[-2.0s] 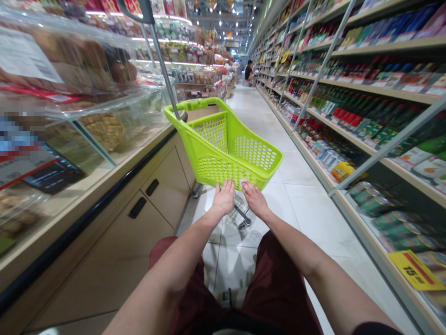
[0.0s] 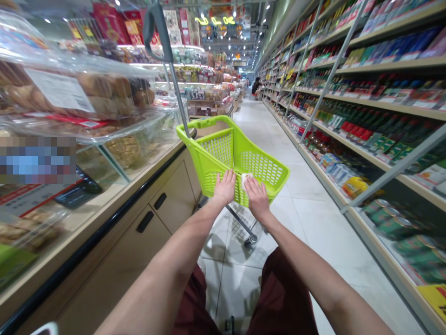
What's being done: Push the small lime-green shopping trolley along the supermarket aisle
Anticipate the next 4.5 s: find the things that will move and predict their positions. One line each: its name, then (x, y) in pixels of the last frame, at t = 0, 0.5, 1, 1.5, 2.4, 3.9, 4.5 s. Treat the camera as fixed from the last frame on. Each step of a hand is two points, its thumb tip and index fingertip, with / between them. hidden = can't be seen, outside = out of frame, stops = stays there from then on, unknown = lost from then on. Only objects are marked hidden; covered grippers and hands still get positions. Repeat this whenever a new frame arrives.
lime-green shopping trolley: (232, 164) (234, 165) (241, 172) (241, 175) (243, 180) (246, 182) (247, 182)
small white wipe: (246, 179) (261, 182) (275, 185) (279, 186) (245, 182) (215, 170) (217, 171)
left hand: (230, 188)/(234, 175) (238, 191)/(242, 174) (229, 186)/(237, 173) (221, 186)/(227, 170) (232, 194)/(237, 177) (210, 174)/(220, 167) (213, 179)/(222, 170)
right hand: (249, 195)/(243, 185) (267, 197)/(262, 186) (276, 192)/(273, 182) (280, 192)/(277, 182) (248, 197)/(250, 178) (266, 203)/(263, 194) (275, 202)/(275, 191)

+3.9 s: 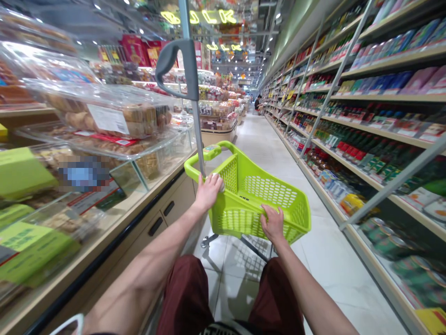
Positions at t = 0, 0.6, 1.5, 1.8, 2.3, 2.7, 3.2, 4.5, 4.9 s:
lime-green shopping trolley: (247, 195) (248, 195) (245, 196) (243, 193) (237, 193) stops
small white wipe: (221, 184) (223, 185) (248, 201) (247, 200) (255, 206) (255, 208) (248, 205) (294, 210) (280, 205)
left hand: (217, 187)/(225, 182) (219, 192)/(227, 184) (244, 204)/(250, 199) (241, 201)/(247, 196) (248, 208)/(257, 201) (248, 210)/(256, 203) (244, 210)/(247, 196) (240, 212)/(242, 198) (239, 212)/(243, 198)
right hand: (263, 215)/(261, 206) (271, 214)/(272, 204) (282, 224)/(283, 214) (280, 221)/(281, 210) (274, 219)/(276, 206) (271, 219)/(274, 207) (246, 206)/(247, 196) (293, 221)/(290, 208) (282, 217)/(277, 206)

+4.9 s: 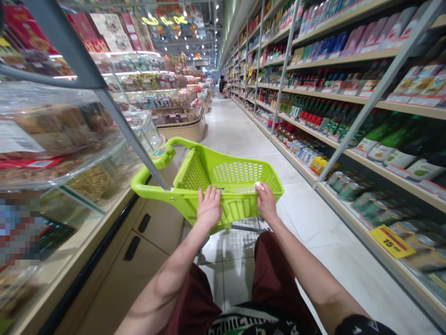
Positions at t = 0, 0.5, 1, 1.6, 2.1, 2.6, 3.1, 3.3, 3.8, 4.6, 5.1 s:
lime-green shopping trolley: (213, 185) (213, 184) (212, 184) (216, 185) (217, 185) (218, 190) (217, 190) (218, 191) (217, 191) (218, 193) (217, 196)
small white wipe: (258, 186) (254, 185) (270, 186) (253, 189) (226, 191) (215, 192) (206, 189) (183, 184) (169, 184) (180, 187) (120, 114)
left hand: (220, 205)/(220, 190) (219, 205)/(219, 188) (220, 204)/(220, 188) (216, 207)/(217, 189) (210, 207)/(210, 190) (193, 207)/(191, 189) (183, 211)/(182, 191) (185, 210)/(184, 191) (163, 205)/(158, 186) (161, 208)/(161, 188) (160, 199)/(156, 178)
right hand: (262, 197)/(255, 188) (254, 197)/(247, 186) (269, 199)/(265, 186) (257, 195)/(252, 185) (227, 195)/(222, 187) (218, 195)/(213, 187) (211, 197)/(204, 186) (192, 195)/(182, 184) (180, 196)/(170, 181) (191, 202)/(175, 193) (147, 140)/(115, 121)

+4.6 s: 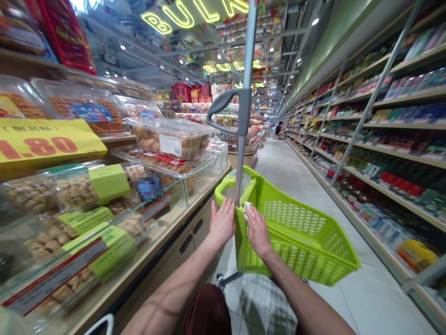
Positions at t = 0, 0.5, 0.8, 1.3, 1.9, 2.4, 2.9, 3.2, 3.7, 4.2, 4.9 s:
small white wipe: (247, 208) (248, 151) (231, 175) (232, 142) (231, 161) (231, 159) (232, 205) (233, 231) (236, 223) (249, 217) (262, 226)
left hand: (232, 220)/(235, 204) (234, 213)/(235, 195) (233, 216)/(235, 198) (231, 210)/(232, 193) (235, 200)/(230, 180) (235, 210)/(229, 191) (229, 232)/(225, 213) (230, 250)/(227, 229) (234, 253)/(231, 231) (238, 248)/(234, 227) (258, 258)/(256, 234)
right hand: (252, 226)/(243, 212) (254, 169)/(245, 155) (238, 190)/(227, 185) (239, 159)/(228, 152) (239, 176)/(228, 167) (240, 173)/(229, 164) (238, 219)/(228, 211) (239, 244)/(230, 238) (243, 235)/(233, 226) (257, 232)/(248, 221) (269, 241)/(260, 229)

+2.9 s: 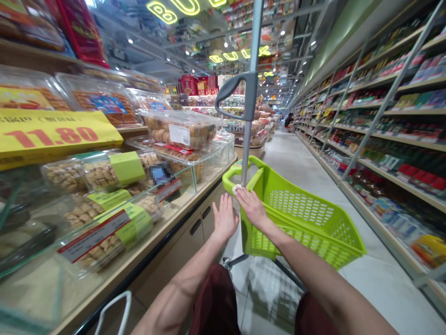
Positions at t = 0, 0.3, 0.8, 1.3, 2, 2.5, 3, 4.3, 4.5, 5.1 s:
small white wipe: (238, 190) (238, 215) (242, 207) (255, 202) (267, 211) (288, 215) (292, 235) (329, 241) (326, 246) (348, 249)
left hand: (235, 215)/(231, 197) (236, 231)/(233, 213) (239, 234)/(237, 214) (243, 230)/(240, 211) (263, 239)/(261, 218) (273, 246)/(271, 223) (282, 255)/(284, 232) (318, 267)/(320, 244) (319, 271)/(322, 248) (335, 277)/(336, 254)
right hand: (243, 204)/(234, 195) (244, 227)/(235, 221) (248, 218)/(239, 210) (262, 216)/(253, 206) (273, 225)/(265, 213) (292, 232)/(284, 218) (298, 250)/(290, 236) (335, 260)/(328, 243) (329, 264)/(321, 247) (349, 267)/(342, 250)

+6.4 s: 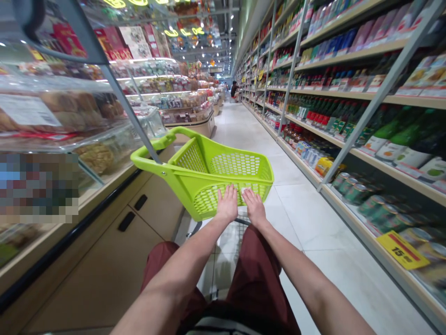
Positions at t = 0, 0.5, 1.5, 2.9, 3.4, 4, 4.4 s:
lime-green shopping trolley: (209, 174) (211, 176) (210, 176) (204, 177) (204, 181) (200, 178) (200, 178)
small white wipe: (244, 192) (232, 182) (203, 177) (194, 188) (175, 179) (163, 182) (146, 169)
left hand: (234, 205)/(236, 190) (221, 200)/(221, 184) (196, 199)/(194, 182) (178, 202)/(174, 183) (166, 198)/(161, 178) (157, 198)/(152, 179) (152, 200)/(146, 180)
right hand: (249, 204)/(242, 195) (238, 195)/(229, 185) (212, 191)/(202, 181) (203, 197)/(192, 191) (184, 190)/(172, 183) (172, 193)/(160, 188) (158, 181)/(144, 173)

